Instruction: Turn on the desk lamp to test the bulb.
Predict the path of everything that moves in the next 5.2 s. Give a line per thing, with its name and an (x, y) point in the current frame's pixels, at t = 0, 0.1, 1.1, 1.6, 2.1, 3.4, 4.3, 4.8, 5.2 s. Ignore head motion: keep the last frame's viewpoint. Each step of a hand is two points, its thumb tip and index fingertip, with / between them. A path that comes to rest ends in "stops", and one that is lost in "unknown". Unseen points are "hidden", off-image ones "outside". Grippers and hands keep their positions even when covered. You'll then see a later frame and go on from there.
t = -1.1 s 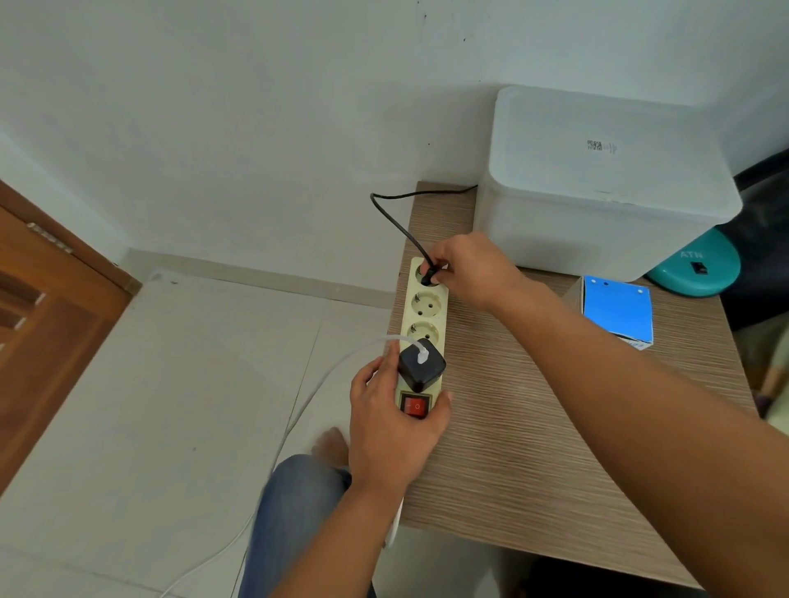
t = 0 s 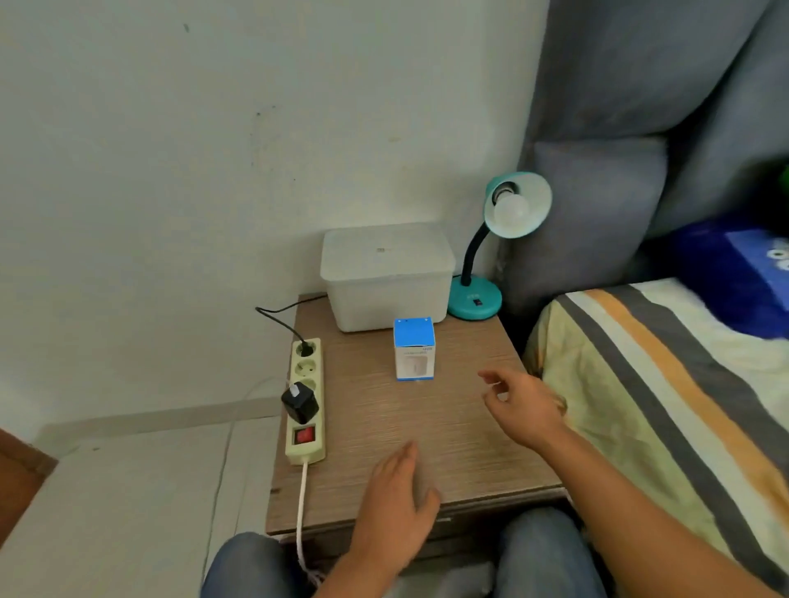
small blue and white bulb box: (414, 348) (414, 348) (414, 348) (414, 348) (414, 348) (414, 348) (414, 348) (414, 348) (406, 331)
left hand: (437, 476)/(411, 428) (464, 451)/(440, 406) (492, 334)/(465, 303) (494, 338)/(465, 304) (493, 339)/(464, 306) (494, 338)/(465, 305) (493, 377)/(475, 342) (393, 390)/(374, 369) (395, 347)/(390, 336)
right hand: (485, 390)/(477, 371) (504, 385)/(498, 364) (484, 318)/(483, 297) (483, 319)/(480, 300) (479, 320)/(480, 300) (479, 316)/(481, 297) (502, 328)/(501, 317) (428, 366)/(442, 340) (422, 347)/(420, 329)

